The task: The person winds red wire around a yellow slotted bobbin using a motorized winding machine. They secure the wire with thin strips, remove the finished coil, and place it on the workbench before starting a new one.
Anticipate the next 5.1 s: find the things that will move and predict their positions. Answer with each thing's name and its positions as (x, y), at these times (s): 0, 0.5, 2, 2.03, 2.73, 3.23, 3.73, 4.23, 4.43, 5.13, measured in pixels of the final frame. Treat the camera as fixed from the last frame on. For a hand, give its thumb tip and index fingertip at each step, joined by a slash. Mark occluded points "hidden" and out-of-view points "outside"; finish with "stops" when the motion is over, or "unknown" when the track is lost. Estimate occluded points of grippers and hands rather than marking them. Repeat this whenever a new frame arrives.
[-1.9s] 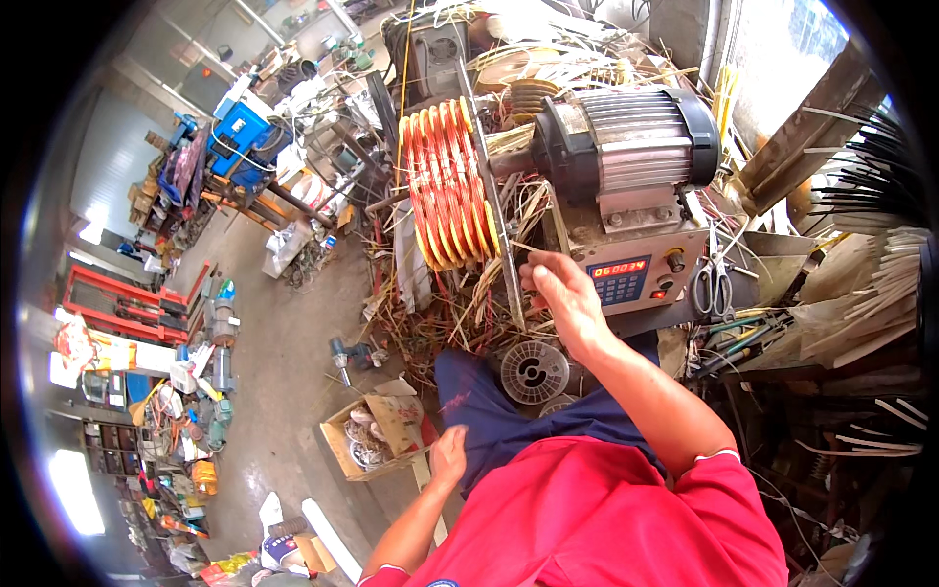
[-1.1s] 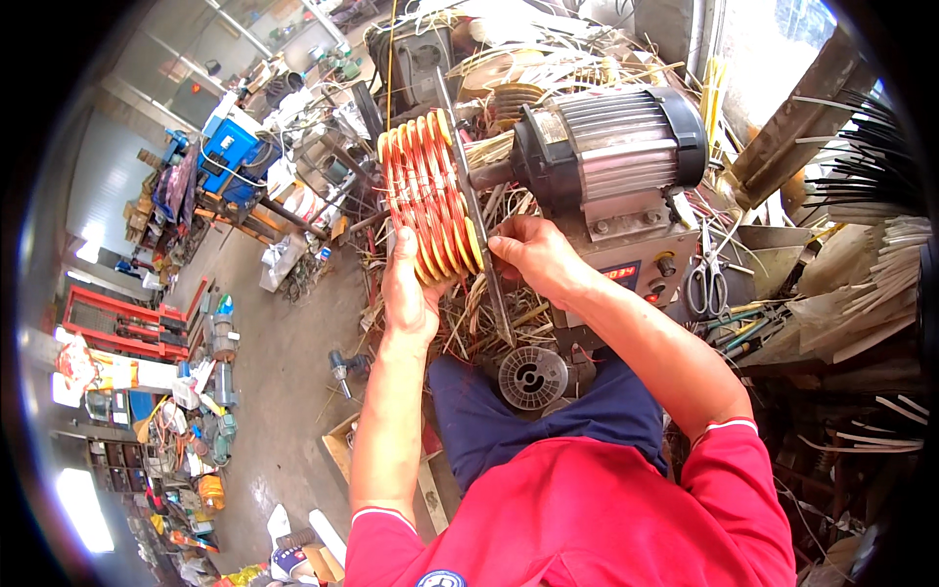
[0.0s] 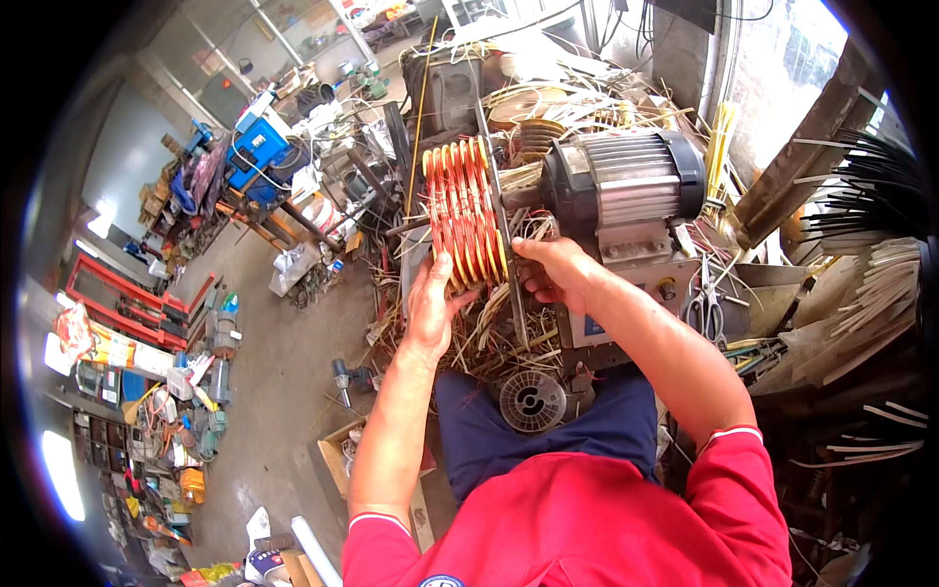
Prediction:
small metal nut: (515, 255) (516, 257) (517, 255) (517, 255) (520, 262) (520, 264) (521, 270) stops
left hand: (438, 253)/(453, 242) (436, 255)/(452, 247) (431, 263)/(445, 251) (432, 263)/(445, 251) (431, 265)/(443, 252) (437, 267)/(444, 254) (440, 272)/(442, 259) stops
right hand: (515, 245)/(515, 263) (520, 263)/(519, 249) (517, 263)/(515, 260) (516, 263)/(515, 259) (519, 270)/(520, 246) (518, 273)/(519, 250) (519, 275)/(519, 257) (523, 278)/(520, 264) stops

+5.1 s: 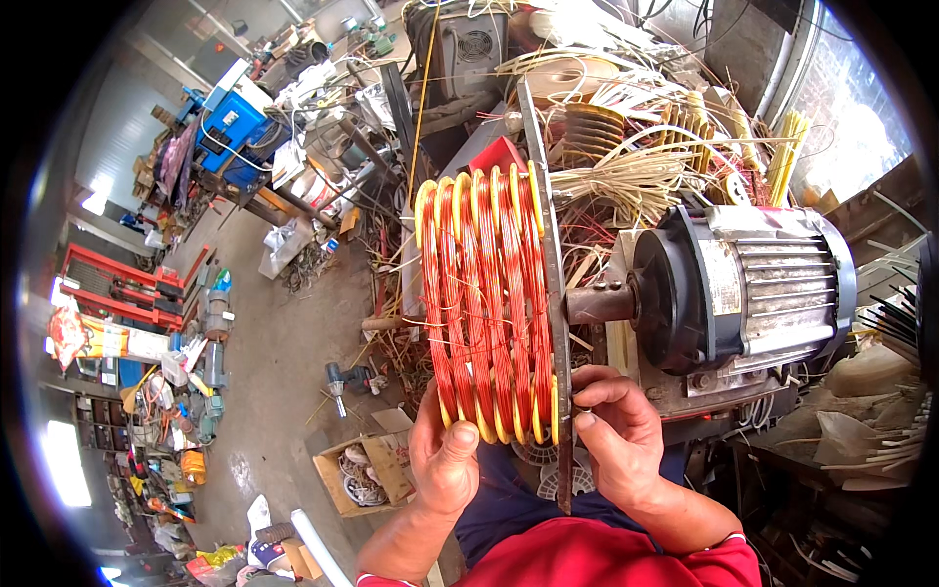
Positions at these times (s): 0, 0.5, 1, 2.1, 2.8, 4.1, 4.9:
flat metal winder crossbar: (555, 304) (555, 304) (555, 304) (555, 304) (555, 304) (555, 304) (533, 202)
small metal nut: (578, 406) (577, 404) (577, 401) (567, 379) (569, 378) (568, 378) hidden
right hand: (578, 420)/(579, 402) (580, 415)/(579, 388) (577, 422)/(580, 393) (575, 373)/(573, 353) (580, 366)/(573, 352) (577, 374)/(575, 353) (611, 350)/(616, 256)

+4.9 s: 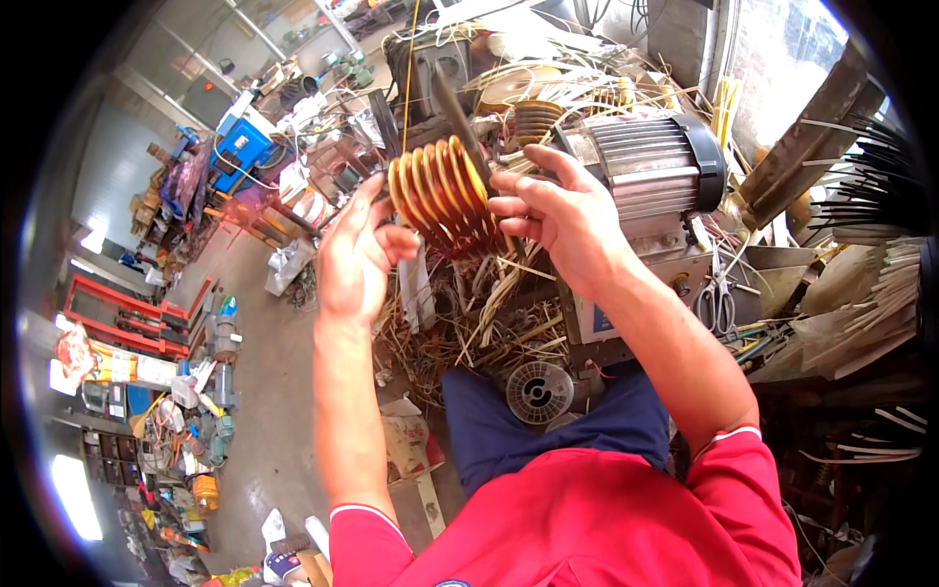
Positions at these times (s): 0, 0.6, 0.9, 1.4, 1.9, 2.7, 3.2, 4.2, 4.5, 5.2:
yellow slotted bobbin wound with red wire: (445, 198) (455, 218) stops
flat metal winder crossbar: (467, 135) (497, 213) stops
left hand: (366, 204)/(388, 184) (407, 179)/(405, 166) (410, 177)/(411, 165) (412, 194)/(411, 186) (431, 240)/(452, 227) (432, 236)/(454, 222) (427, 220)/(446, 213) (449, 217)/(457, 206) (446, 220)/(453, 207) unknown
right hand: (515, 190)/(521, 159) (546, 294)/(543, 277) (538, 322)/(536, 303) (545, 241)/(545, 214) (535, 256)/(536, 240) (522, 267)/(519, 253) (524, 259)/(526, 266) (520, 257)/(521, 252) (520, 255)/(519, 256) (516, 267)/(517, 259)

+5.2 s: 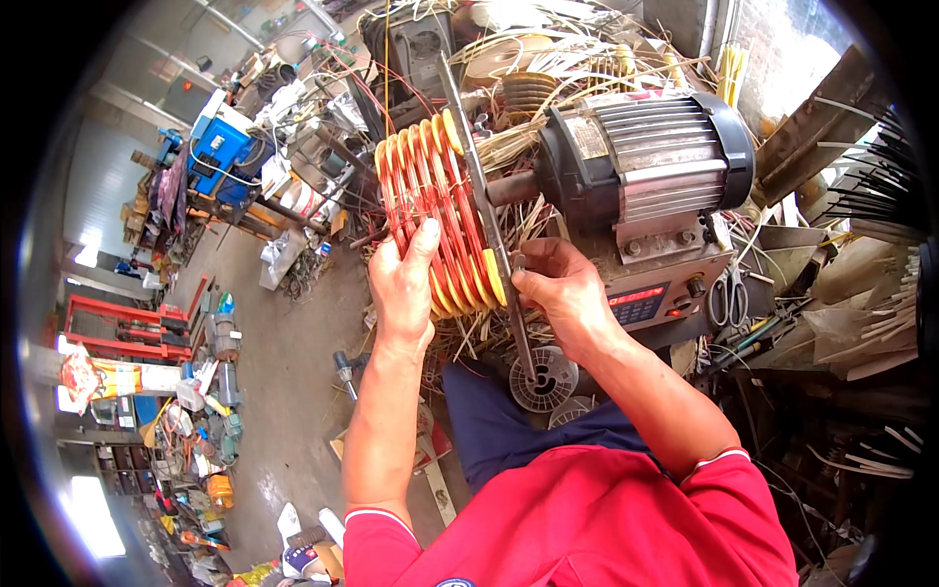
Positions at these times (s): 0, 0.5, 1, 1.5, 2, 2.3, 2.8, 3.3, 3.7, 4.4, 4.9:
yellow slotted bobbin wound with red wire: (440, 214) (440, 215) (440, 213) (442, 213) (455, 208) (455, 211) (443, 214) (441, 213) (444, 213) (465, 203) (450, 214)
right hand: (512, 271)/(514, 260) (517, 264)/(518, 250) (517, 261)/(515, 258) (527, 264)/(528, 254) (542, 253)/(541, 248) (541, 251)/(540, 241) (527, 267)/(526, 250) (518, 263)/(518, 250) (519, 262)/(519, 250) (563, 230)/(544, 223) (530, 245)/(528, 228)

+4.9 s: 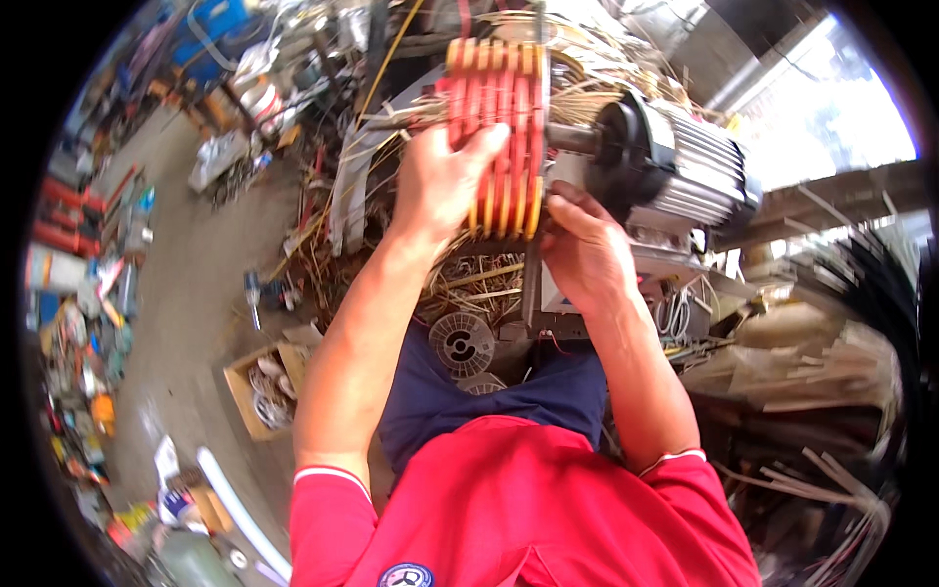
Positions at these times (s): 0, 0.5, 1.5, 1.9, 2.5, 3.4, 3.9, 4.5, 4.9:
yellow slotted bobbin wound with red wire: (496, 136) (486, 131) (465, 133) (479, 137) (488, 139) (485, 135) stops
small metal nut: (552, 205) (553, 229) hidden hidden hidden hidden hidden hidden hidden
left hand: (499, 130)/(506, 134) (480, 131)/(480, 120) (457, 124)/(464, 122) (479, 137)/(484, 127) (498, 135)/(498, 133) (482, 131)/(486, 115) (477, 128)/(482, 117) (483, 130)/(486, 117) (485, 134)/(485, 111)
right hand: (552, 199)/(549, 184) (538, 234)/(545, 214) (630, 345)/(631, 334) (669, 203)/(680, 171) (546, 87)/(544, 86) (541, 85)/(528, 84) stops

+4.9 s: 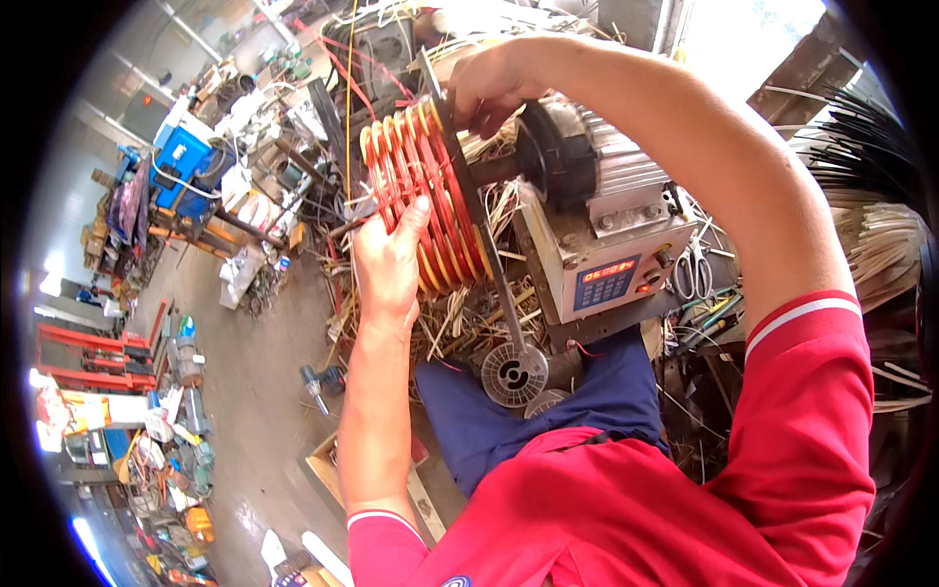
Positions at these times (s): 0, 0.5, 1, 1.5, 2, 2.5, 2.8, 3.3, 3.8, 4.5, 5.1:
yellow slotted bobbin wound with red wire: (424, 198) (446, 237) (445, 235) (425, 210) (428, 204) (404, 204) (392, 198) (303, 250) (386, 456) (444, 516) (450, 515)
left hand: (424, 201)/(419, 178) (428, 189)/(441, 184) (422, 187)/(440, 183) (409, 195)/(418, 183) (407, 194)/(423, 177) (380, 192)/(391, 179) (369, 190)/(382, 174) (286, 244)/(291, 231) (404, 479)/(392, 459) (384, 518)/(395, 492) (404, 530)/(407, 498)
right hand: (459, 124)/(451, 126) (478, 115)/(481, 114) (472, 108)/(473, 115) (469, 115)/(478, 115) (727, 232)/(720, 226) (701, 280)/(701, 274) (671, 366)/(667, 364) (644, 388)/(642, 387) (477, 436)/(464, 440) (436, 486)/(431, 493) (453, 484)/(449, 494)

